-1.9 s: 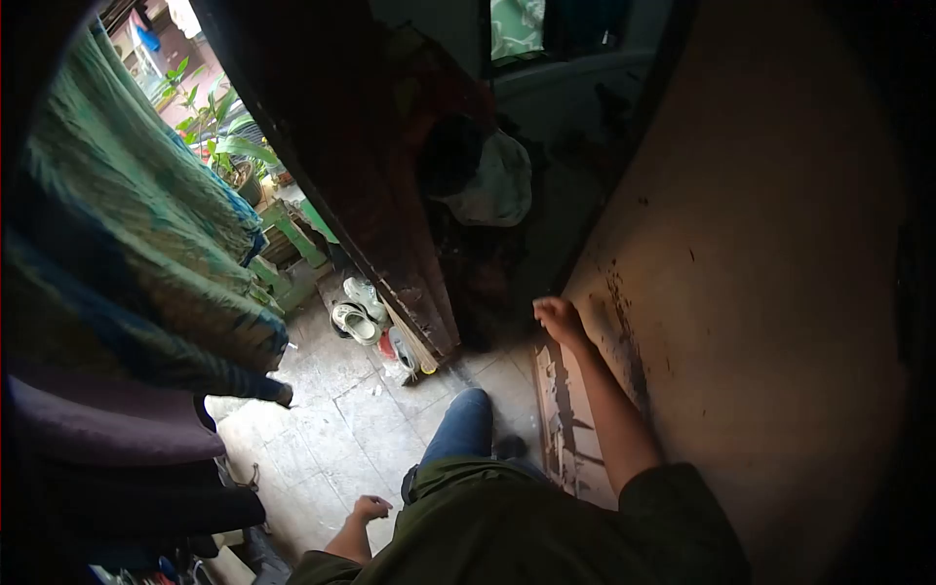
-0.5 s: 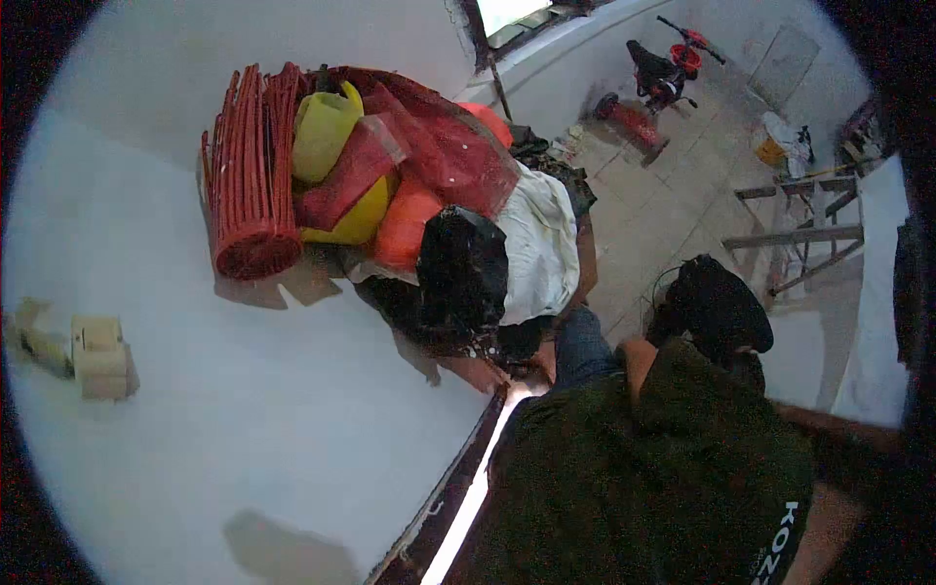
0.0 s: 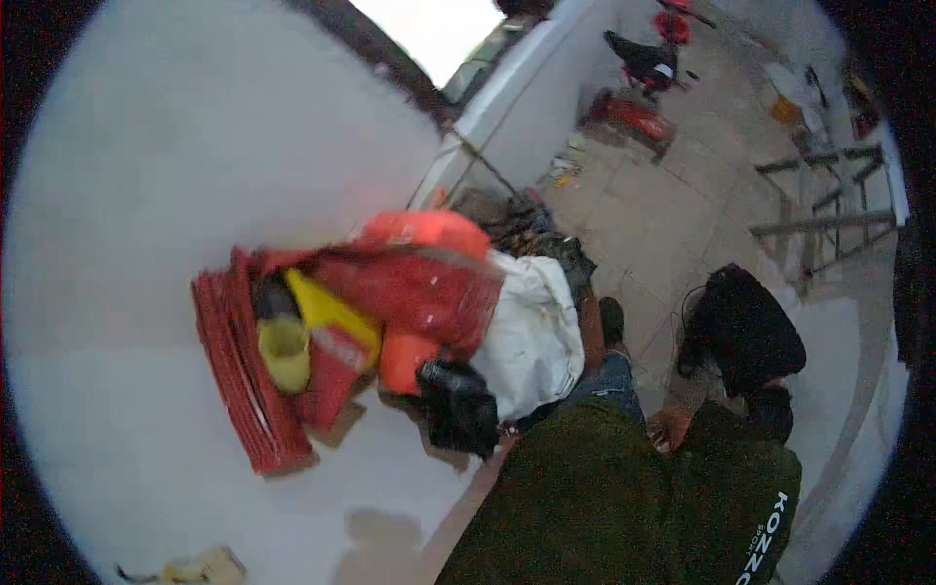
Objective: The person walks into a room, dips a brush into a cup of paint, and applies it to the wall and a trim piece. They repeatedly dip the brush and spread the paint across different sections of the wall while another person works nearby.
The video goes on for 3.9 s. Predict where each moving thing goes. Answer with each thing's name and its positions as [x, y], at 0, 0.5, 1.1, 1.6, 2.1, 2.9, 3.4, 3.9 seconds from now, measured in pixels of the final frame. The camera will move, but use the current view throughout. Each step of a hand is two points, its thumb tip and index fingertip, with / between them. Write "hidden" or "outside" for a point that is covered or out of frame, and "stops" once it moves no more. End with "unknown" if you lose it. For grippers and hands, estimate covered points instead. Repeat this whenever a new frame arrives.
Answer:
dark brown door: hidden hidden hidden hidden hidden [614, 504] [603, 453] outside
left hand: [498, 474]/[497, 466] [498, 441]/[498, 434] [509, 443]/[509, 439] [532, 433]/[532, 430] [552, 410]/[551, 409] [598, 446]/[598, 448] [595, 482]/[596, 485] [587, 500]/[584, 501]
right hand: [654, 407]/[660, 405] [635, 398]/[635, 400] [647, 428]/[645, 430] [686, 381]/[682, 384] [739, 347]/[734, 352] [699, 223]/[695, 223] [728, 279]/[723, 284] [704, 264]/[701, 268]

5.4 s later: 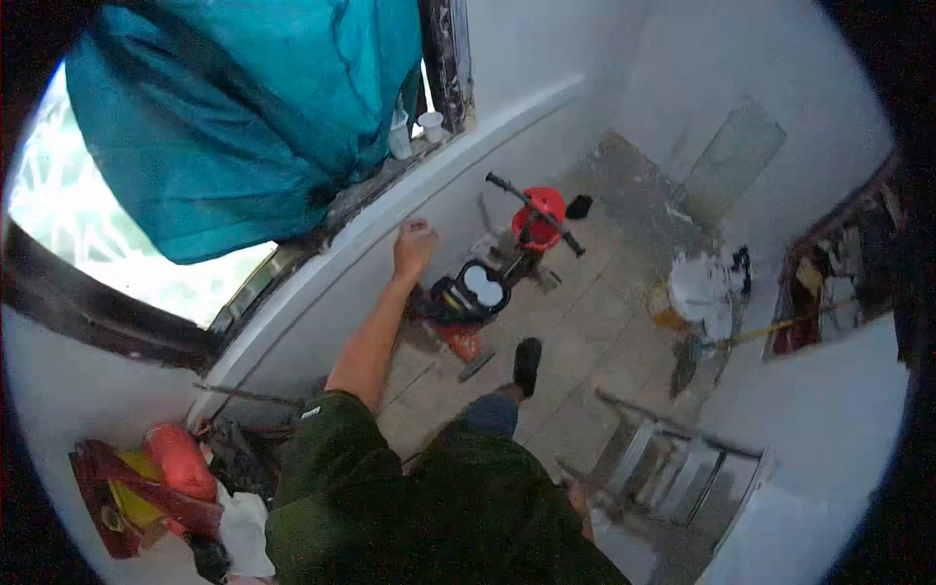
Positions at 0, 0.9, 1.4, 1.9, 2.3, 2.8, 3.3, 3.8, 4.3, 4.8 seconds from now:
white plastic paint cup: [399, 140] [393, 133] [494, 120] [671, 94] [690, 63] [689, 51] [692, 61] [698, 67] [678, 67] [659, 65]
paint-covered brush: [399, 113] [391, 119] [497, 104] [681, 90] [704, 45] [703, 40] [713, 38] [718, 48] [700, 54] [680, 59]
left hand: [437, 225]/[420, 220] [402, 133]/[380, 139] [498, 123]/[472, 123] [666, 114]/[647, 98] [688, 87]/[674, 69] [687, 71]/[672, 57] [691, 85]/[675, 70] [697, 88]/[685, 76] [677, 88]/[670, 77] [660, 85]/[654, 74]
right hand: [571, 468]/[565, 469] [690, 344]/[681, 355] [693, 237]/[687, 241] [692, 102]/[684, 95] [698, 67]/[695, 66] [703, 54]/[698, 56] [709, 64]/[705, 57] [717, 74]/[715, 67] [707, 71]/[708, 72] [692, 75]/[691, 78]

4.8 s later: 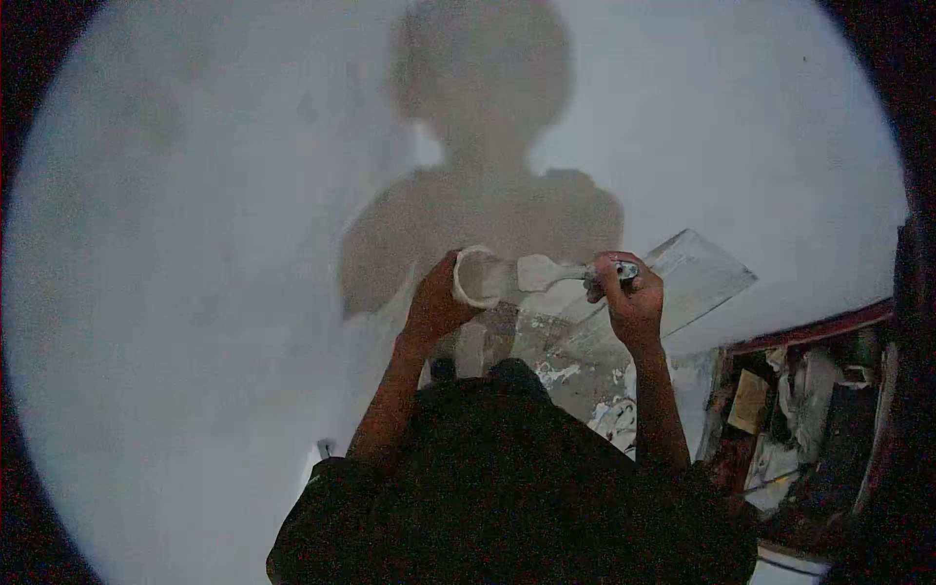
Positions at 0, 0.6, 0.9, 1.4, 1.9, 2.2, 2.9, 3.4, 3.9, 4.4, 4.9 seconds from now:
white plastic paint cup: [478, 276] [474, 256] [466, 275] [472, 274] [467, 279] [478, 275] [483, 274] [495, 271] [489, 268] [485, 274] [479, 267]
paint-covered brush: [570, 272] [581, 164] [605, 81] [542, 166] [670, 74] [624, 121] [711, 80] [583, 189] [697, 101] [625, 174] [689, 34]
left hand: [492, 296]/[471, 250] [487, 277]/[463, 233] [488, 293]/[466, 252] [484, 296]/[468, 257] [485, 301]/[462, 259] [493, 296]/[475, 254] [500, 298]/[481, 254] [509, 294]/[492, 251] [506, 290]/[487, 246] [500, 295]/[484, 253] [493, 285]/[474, 249]
right hand: [603, 258]/[598, 256] [599, 171]/[600, 159] [631, 99]/[626, 84] [556, 182]/[549, 173] [684, 96]/[681, 81] [645, 156]/[639, 137] [720, 106]/[720, 92] [590, 203]/[584, 191] [714, 119]/[715, 109] [632, 201]/[630, 188] [706, 47]/[704, 31]

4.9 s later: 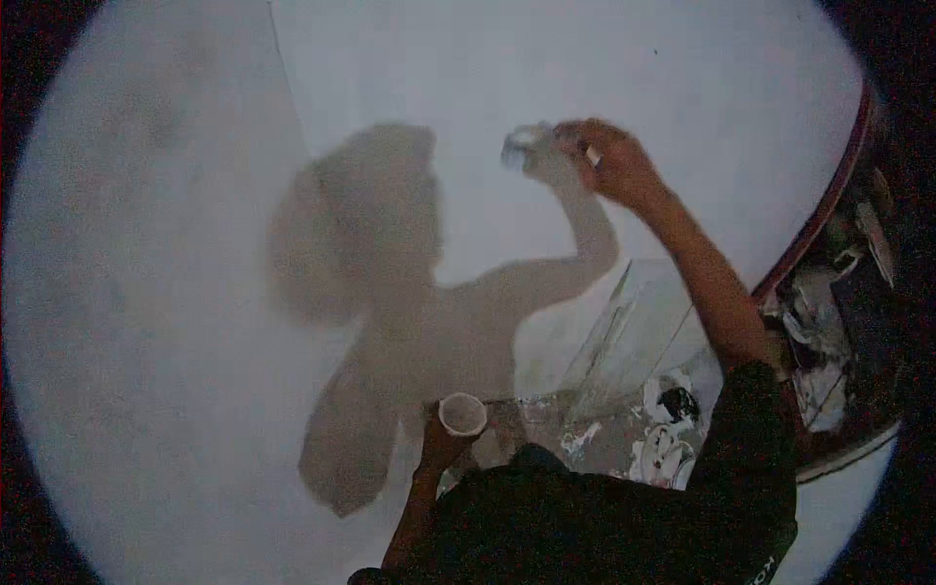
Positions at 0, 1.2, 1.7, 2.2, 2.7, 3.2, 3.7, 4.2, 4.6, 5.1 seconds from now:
white plastic paint cup: [462, 414] [441, 427] [460, 418] [582, 448] [676, 536] [683, 550] [684, 570] outside outside hidden
paint-covered brush: [550, 142] outside [500, 248] [675, 467] [699, 549] [679, 565] [681, 584] outside outside hidden
left hand: [479, 424]/[453, 399] [468, 436]/[429, 412] [486, 429]/[456, 402] [580, 462]/[587, 427] [664, 542]/[690, 524] [671, 546]/[700, 546] [671, 571]/[701, 557] outside outside unknown
right hand: [570, 146]/[562, 128] outside [511, 270]/[511, 247] [697, 477]/[683, 482] [707, 545]/[700, 547] unknown

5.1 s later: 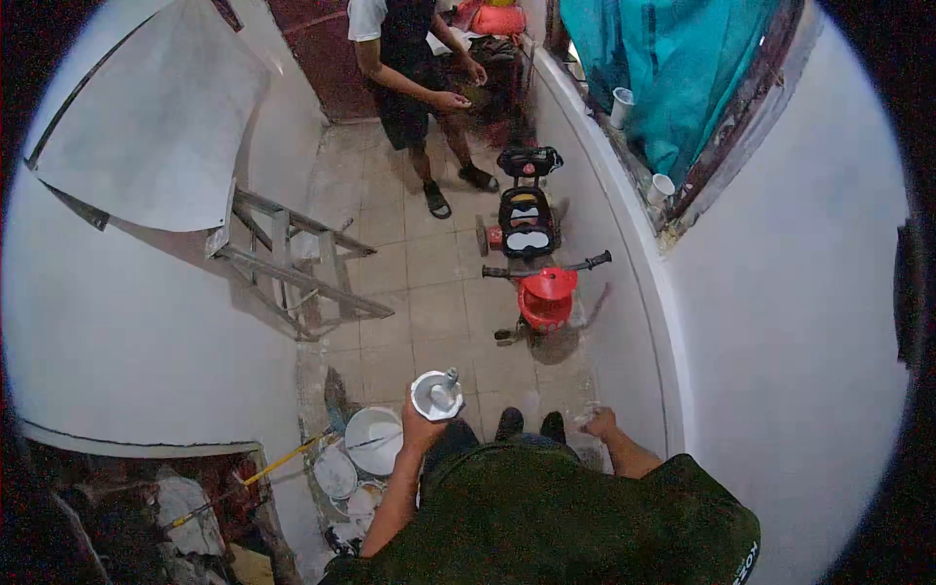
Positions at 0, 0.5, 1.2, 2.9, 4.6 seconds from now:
white plastic paint cup: [436, 396] [392, 297] [336, 226] [348, 144] [439, 276]
paint-covered brush: [446, 385] [401, 287] [344, 219] [358, 144] [451, 295]
left hand: [461, 401]/[433, 376] [412, 302]/[389, 280] [351, 228]/[337, 213] [350, 146]/[355, 141] [418, 285]/[456, 268]
right hand: [576, 421]/[585, 408] [532, 354]/[535, 345] [498, 315]/[503, 320] [443, 186]/[454, 190] [432, 413]/[433, 401]

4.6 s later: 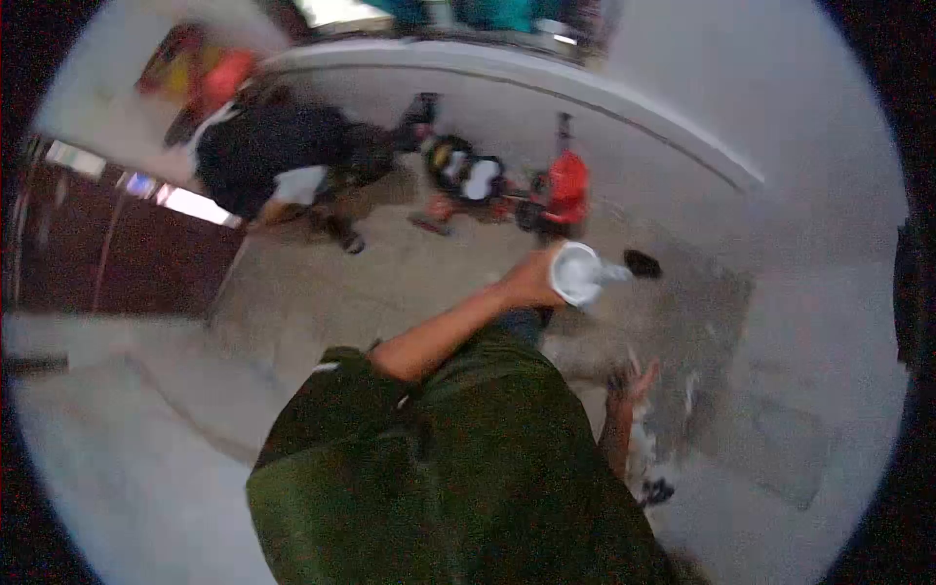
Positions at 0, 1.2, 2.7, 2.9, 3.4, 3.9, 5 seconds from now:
white plastic paint cup: [575, 273] [683, 244] [744, 264] [740, 268] [751, 265] [737, 266] [740, 259]
paint-covered brush: [605, 272] [703, 243] [765, 275] [775, 277] [793, 270] [787, 270] [787, 265]
left hand: [574, 300]/[575, 251] [680, 261]/[683, 224] [743, 277]/[749, 246] [740, 284]/[745, 249] [753, 281]/[751, 243] [738, 287]/[736, 249] [743, 276]/[740, 241]
right hand: [652, 356]/[632, 351] [698, 238]/[694, 236] [774, 278]/[766, 275] [782, 277]/[776, 271] [797, 273]/[796, 264] [794, 270]/[790, 265] [799, 262]/[793, 261]

